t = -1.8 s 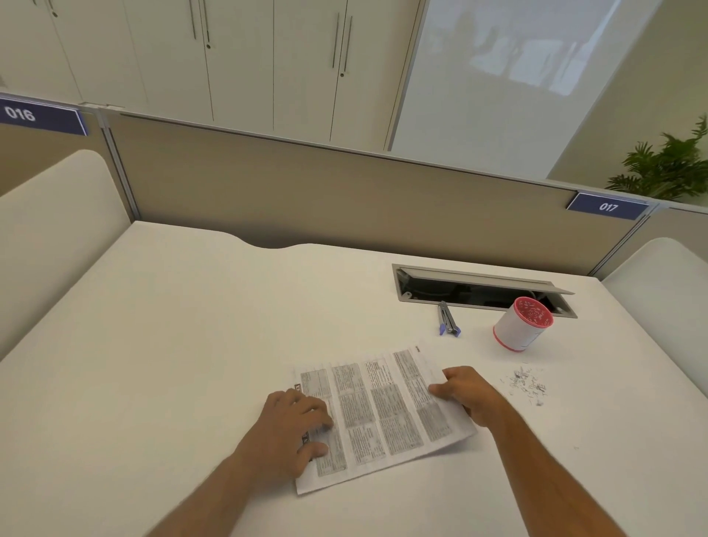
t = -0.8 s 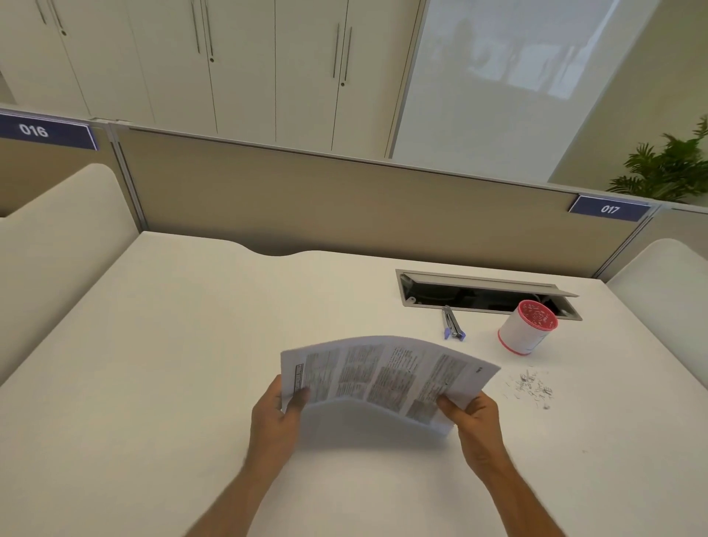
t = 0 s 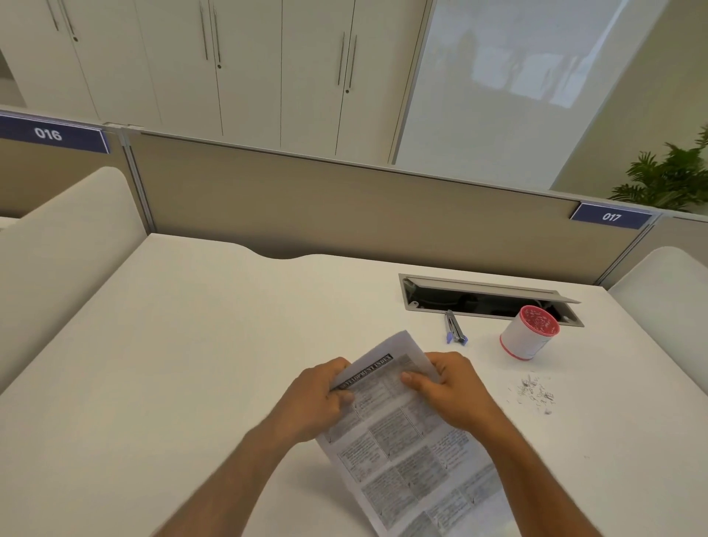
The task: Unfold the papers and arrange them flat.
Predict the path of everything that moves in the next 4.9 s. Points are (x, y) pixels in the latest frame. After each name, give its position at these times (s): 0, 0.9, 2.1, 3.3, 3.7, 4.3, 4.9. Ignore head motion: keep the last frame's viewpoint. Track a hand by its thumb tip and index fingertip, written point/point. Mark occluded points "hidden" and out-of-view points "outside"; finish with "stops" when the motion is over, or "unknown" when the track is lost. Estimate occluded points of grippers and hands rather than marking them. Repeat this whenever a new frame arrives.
stack of printed papers: (412, 460) (390, 440) (367, 410) (375, 445) (386, 453) (388, 456) (385, 460)
small blue and silver stapler: (454, 328) (454, 328) (452, 326) (413, 322) (381, 340) (373, 355) (365, 361)
left hand: (350, 391)/(357, 387) (337, 356)/(352, 365) (325, 347)/(338, 363) (340, 365)/(349, 386) (349, 370)/(359, 394) (358, 369)/(370, 386) (358, 371)/(372, 388)
right hand: (403, 370)/(395, 366) (428, 369)/(421, 366) (445, 335)/(465, 341) (401, 334)/(400, 316) (360, 363)/(360, 330) (351, 376)/(353, 351) (345, 374)/(346, 359)

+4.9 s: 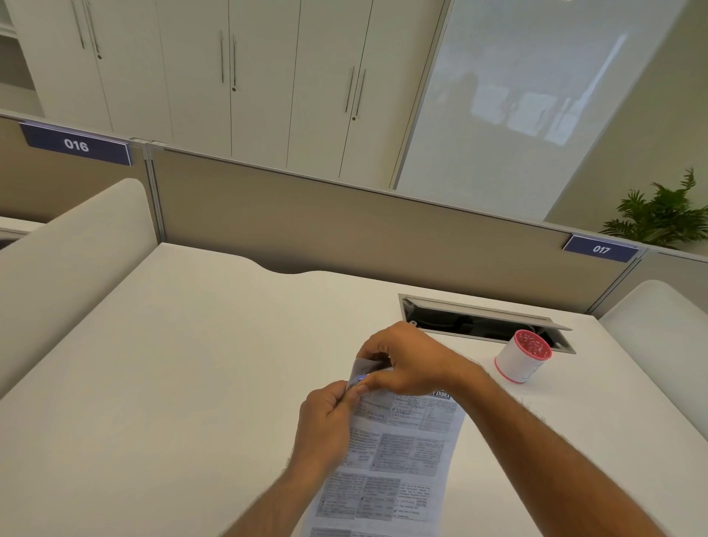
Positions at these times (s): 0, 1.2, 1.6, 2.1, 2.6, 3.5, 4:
stack of printed papers: (386, 467) (386, 465) (385, 458) (377, 441) (375, 426) (372, 423) (370, 434)
small blue and silver stapler: (371, 371) (381, 353) (419, 328) (466, 364) (457, 355) (452, 341) (458, 350)
left hand: (363, 381)/(374, 399) (351, 383)/(364, 402) (345, 378)/(355, 401) (341, 370)/(352, 388) (339, 363)/(350, 378) (336, 361)/(349, 375) (326, 360)/(341, 375)
right hand: (350, 383)/(351, 370) (363, 366)/(361, 347) (414, 317)/(407, 323) (458, 362)/(465, 358) (456, 354)/(463, 360) (447, 343)/(438, 353) (412, 403)/(404, 397)

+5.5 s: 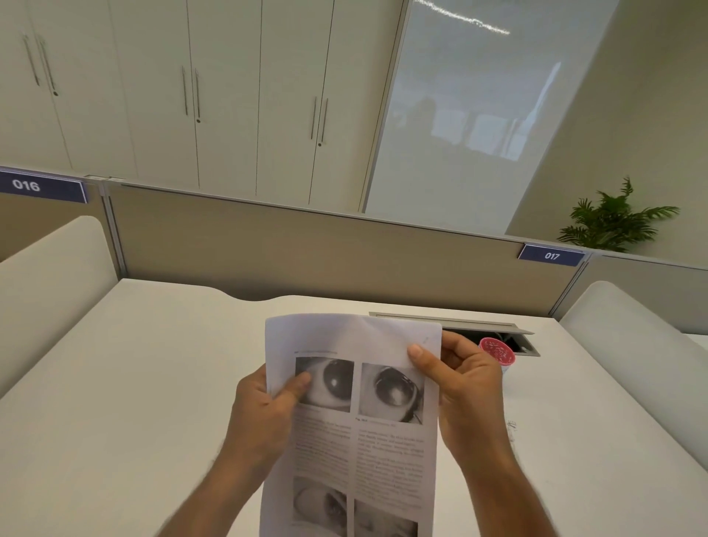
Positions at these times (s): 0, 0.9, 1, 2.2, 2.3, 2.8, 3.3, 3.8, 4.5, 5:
stack of printed papers: (352, 448) (341, 448) (337, 443) (337, 406) (338, 402) (336, 396) (335, 382) (336, 358) (337, 342) (335, 341)
left hand: (305, 370)/(314, 369) (294, 367)/(301, 363) (289, 364)/(295, 361) (308, 401)/(314, 374) (305, 401)/(311, 375) (307, 423)/(313, 401) (303, 414)/(309, 397) (305, 376)/(304, 373) (309, 355)/(300, 348) (303, 350)/(283, 347)
right hand: (413, 351)/(416, 332) (399, 366)/(386, 373) (380, 408)/(372, 403) (374, 386)/(384, 366) (375, 398)/(402, 369) (380, 432)/(370, 420) (370, 407)/(370, 404) (368, 373)/(373, 374) (366, 352)/(375, 354) (376, 347)/(386, 355)

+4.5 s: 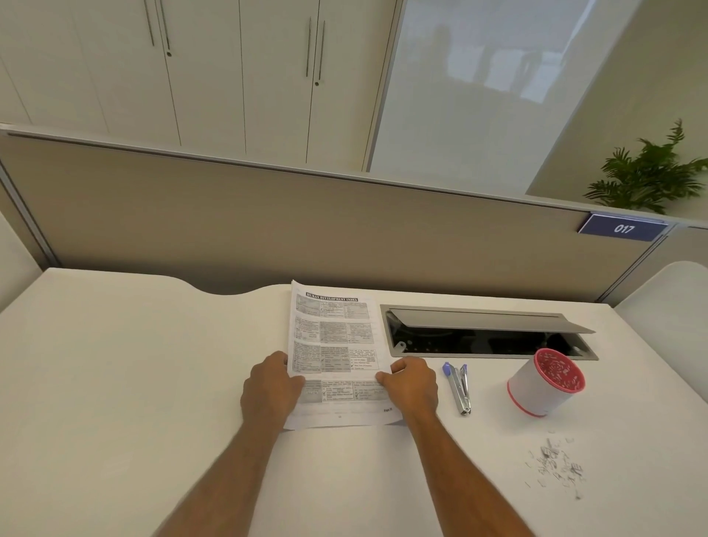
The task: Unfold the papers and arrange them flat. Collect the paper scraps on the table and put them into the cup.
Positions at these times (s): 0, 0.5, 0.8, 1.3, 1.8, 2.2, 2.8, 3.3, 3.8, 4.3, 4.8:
pile of small paper scraps: (558, 464) (558, 464) (558, 464) (558, 464) (558, 464) (558, 464) (558, 464) (550, 462) (565, 470) (574, 469) (592, 478)
left hand: (300, 376)/(289, 366) (292, 373)/(265, 366) (272, 415)/(254, 411) outside outside outside/(513, 509) (566, 528)/(525, 462) (580, 521)/(529, 450) (566, 492)/(544, 447) (565, 478)/(541, 456) (559, 459)/(543, 454)
right hand: (378, 370)/(390, 372) (392, 365)/(405, 373) (408, 420)/(411, 431) outside outside outside (601, 505)/(597, 458) (562, 491)/(549, 436) (559, 481)/(557, 463) (572, 477)/(570, 482) (596, 373)/(591, 374)

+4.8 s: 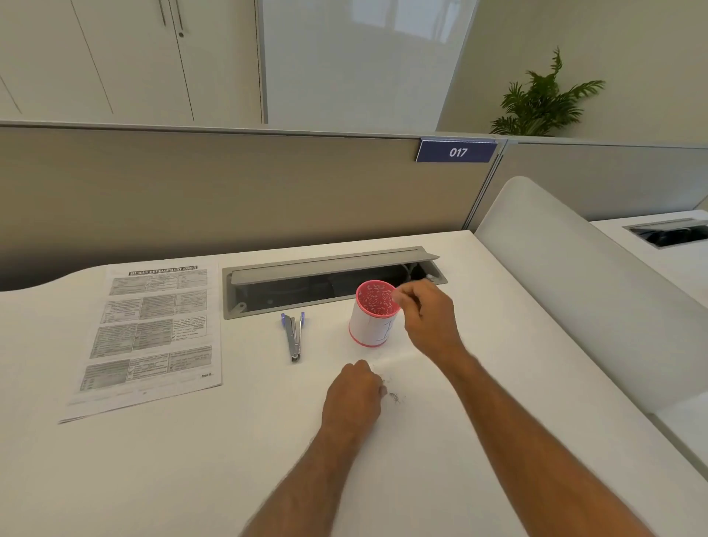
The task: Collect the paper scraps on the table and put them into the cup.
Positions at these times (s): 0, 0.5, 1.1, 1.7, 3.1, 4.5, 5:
pile of small paper scraps: (386, 392) (388, 392) (375, 393) (375, 393) (361, 392) hidden hidden
left hand: (382, 381)/(374, 380) (369, 428)/(369, 414) (383, 351)/(377, 353) (385, 295)/(373, 285) (366, 413)/(358, 398) (373, 400)/(368, 400) (372, 385)/(369, 396)
right hand: (398, 293)/(397, 296) (374, 297)/(377, 287) (419, 289)/(414, 286) (388, 389)/(373, 380) (374, 401)/(372, 401) (375, 297)/(376, 295) (417, 301)/(412, 299)

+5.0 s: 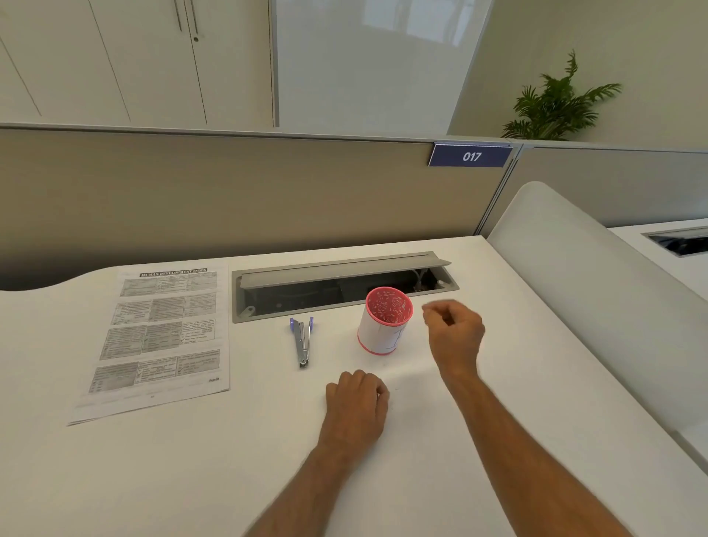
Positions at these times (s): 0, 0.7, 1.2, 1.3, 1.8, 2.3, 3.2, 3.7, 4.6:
left hand: (382, 395)/(378, 406) (387, 293)/(380, 290) (393, 308)/(385, 293) (393, 309)/(385, 293) (391, 299)/(384, 287) (369, 318)/(367, 317) (389, 394)/(377, 387) (388, 387)/(385, 377) (379, 386)/(381, 390)
right hand: (429, 309)/(424, 307) (385, 411)/(396, 394) (366, 399)/(372, 388) (366, 396)/(369, 388) (369, 400)/(369, 406) (385, 396)/(376, 399) (390, 288)/(390, 289) (394, 285)/(400, 289) (401, 419)/(398, 399)

